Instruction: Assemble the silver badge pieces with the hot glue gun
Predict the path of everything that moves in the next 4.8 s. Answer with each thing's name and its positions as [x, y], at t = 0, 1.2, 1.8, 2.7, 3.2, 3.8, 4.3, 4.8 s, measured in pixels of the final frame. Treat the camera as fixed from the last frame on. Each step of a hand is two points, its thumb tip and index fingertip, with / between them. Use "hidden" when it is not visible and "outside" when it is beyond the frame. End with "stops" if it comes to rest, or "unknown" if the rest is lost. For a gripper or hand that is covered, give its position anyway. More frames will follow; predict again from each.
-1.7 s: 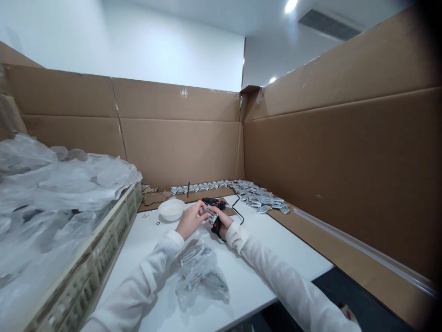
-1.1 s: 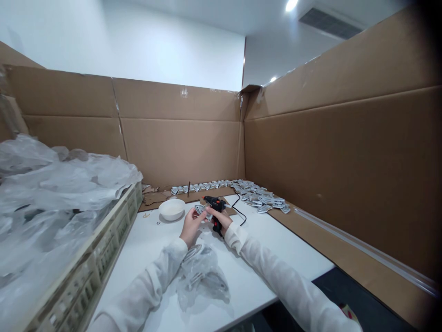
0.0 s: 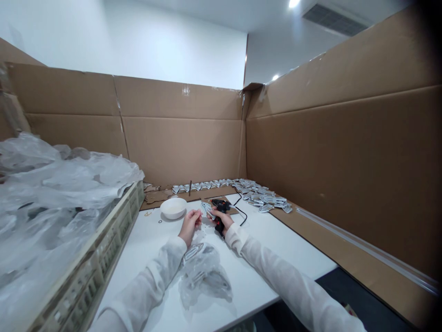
silver badge piece: [208, 210] [207, 209] [207, 209] [198, 213] stops
right hand: [209, 211]/[213, 209] [211, 210]/[213, 208] [210, 211]/[213, 208] [211, 203]/[209, 210] [209, 207]/[210, 220] [209, 207]/[212, 220] [209, 207]/[215, 223] [210, 207]/[216, 224]

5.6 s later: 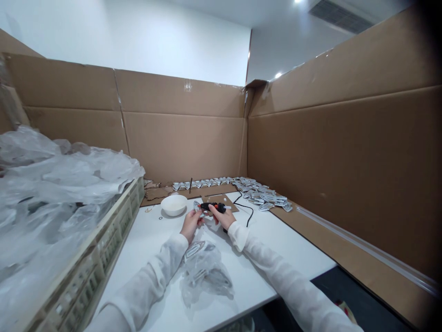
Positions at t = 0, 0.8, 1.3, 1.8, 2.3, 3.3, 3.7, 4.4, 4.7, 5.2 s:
black hot glue gun: [215, 207] [219, 202] [216, 206] [216, 207] [216, 207] [215, 205] [232, 197] [243, 193] [232, 196] [231, 198]
silver badge piece: [198, 209] [202, 214] [200, 216] [200, 217] [200, 217] [201, 210] [219, 206] hidden hidden hidden
small clear plastic bag: [196, 247] [196, 247] [196, 247] [196, 247] [196, 247] [196, 247] [197, 249] [199, 234] [201, 231] [189, 236]
left hand: [203, 209]/[204, 213] [203, 208]/[200, 211] [198, 208]/[197, 210] [199, 208]/[197, 210] [199, 208]/[198, 210] [199, 208]/[197, 210] [210, 240]/[209, 234] [211, 217]/[206, 219] [212, 213]/[212, 217] [200, 220]/[196, 216]
right hand: [210, 205]/[215, 220] [216, 199]/[215, 211] [213, 202]/[216, 217] [212, 204]/[216, 218] [212, 204]/[217, 219] [209, 213]/[210, 215] [225, 205]/[227, 206] [236, 196]/[239, 197] [227, 201]/[229, 202] [226, 201]/[227, 202]

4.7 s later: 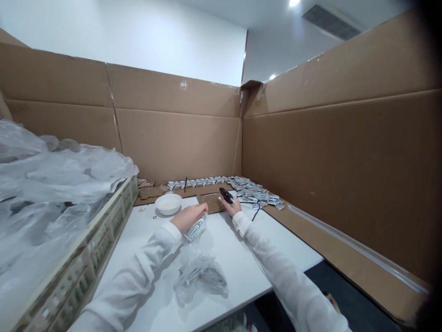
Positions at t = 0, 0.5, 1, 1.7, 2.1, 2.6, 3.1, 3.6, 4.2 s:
small clear plastic bag: [195, 230] [183, 235] [193, 214] [199, 205] [190, 224] [189, 243] [198, 223] [95, 140] [86, 168]
left hand: [207, 212]/[207, 216] [195, 219]/[190, 215] [197, 201]/[196, 206] [193, 184]/[192, 187] [196, 201]/[197, 200] [187, 231]/[192, 228] [196, 202]/[196, 203] [104, 163]/[114, 160] [205, 220]/[206, 214]

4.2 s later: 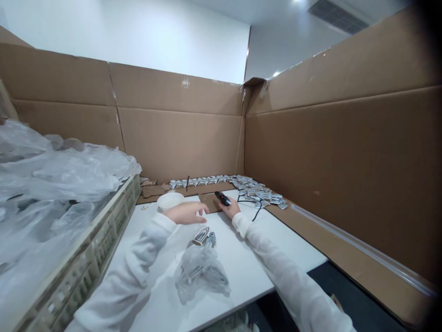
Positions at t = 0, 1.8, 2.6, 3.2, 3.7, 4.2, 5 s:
black hot glue gun: [222, 199] [213, 202] [214, 202] [214, 200] [212, 201] [212, 201] [218, 199]
silver badge piece: [202, 236] [201, 218] [202, 219] [206, 219] [209, 222] [209, 223] [205, 210]
left hand: [207, 219]/[208, 213] [172, 210]/[175, 208] [168, 207]/[169, 210] [200, 208]/[203, 213] [210, 215]/[210, 221] [214, 218]/[213, 221] [209, 215]/[204, 210]
right hand: [220, 204]/[220, 202] [205, 211]/[207, 208] [205, 210]/[207, 208] [207, 208]/[208, 206] [206, 208]/[205, 204] [205, 209]/[206, 205] [208, 202]/[209, 200]

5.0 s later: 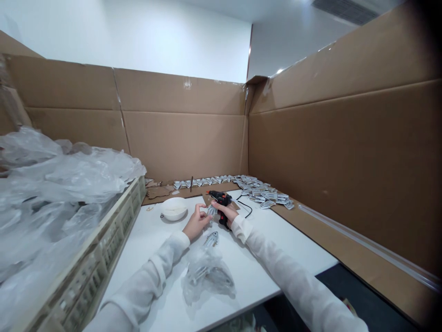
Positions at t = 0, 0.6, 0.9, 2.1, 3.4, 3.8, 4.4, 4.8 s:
silver badge piece: [209, 211] [201, 208] [201, 208] [200, 209] [200, 209] [199, 209] [199, 215] [201, 215]
left hand: [213, 216]/[208, 210] [201, 208]/[200, 208] [199, 207]/[200, 208] [201, 209]/[198, 207] [202, 209]/[199, 208] [201, 207]/[196, 209] [200, 208]/[199, 212] [201, 210]/[200, 212]
right hand: [212, 202]/[213, 201] [216, 199]/[213, 206] [216, 199]/[213, 207] [213, 200]/[213, 214] [213, 201]/[215, 215] [218, 197]/[221, 212] [221, 194]/[217, 206] [212, 203]/[216, 212]

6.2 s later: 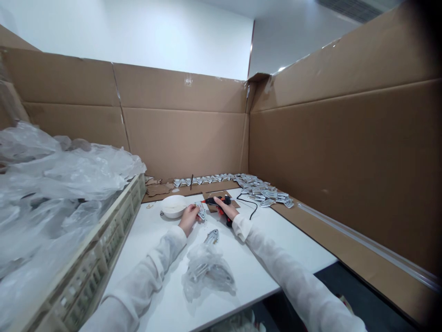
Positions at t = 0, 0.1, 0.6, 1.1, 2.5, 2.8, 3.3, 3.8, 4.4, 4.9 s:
black hot glue gun: [220, 202] [223, 200] [219, 202] [249, 184] [212, 212] [212, 209] [212, 210] [213, 207] [214, 205] [215, 203]
silver badge piece: [202, 212] [202, 212] [203, 206] [233, 189] hidden hidden hidden hidden hidden hidden
silver badge piece: [212, 237] [212, 237] [212, 237] [212, 237] [211, 227] [212, 224] [212, 224] [212, 224] [210, 222] [209, 219]
left hand: [202, 206]/[200, 209] [202, 207]/[200, 209] [203, 206]/[200, 204] [207, 203]/[208, 206] [176, 207]/[177, 207] [179, 205]/[180, 206] [179, 204]/[181, 205] [181, 204]/[184, 203] [182, 203]/[182, 204] [202, 195]/[198, 198]
right hand: [215, 197]/[218, 210] [215, 199]/[218, 209] [211, 211]/[213, 211] [241, 188]/[243, 187] [216, 220]/[212, 218] [215, 217]/[211, 214] [215, 218]/[211, 214] [214, 215]/[212, 211] [213, 213]/[212, 210] [213, 210]/[213, 207]

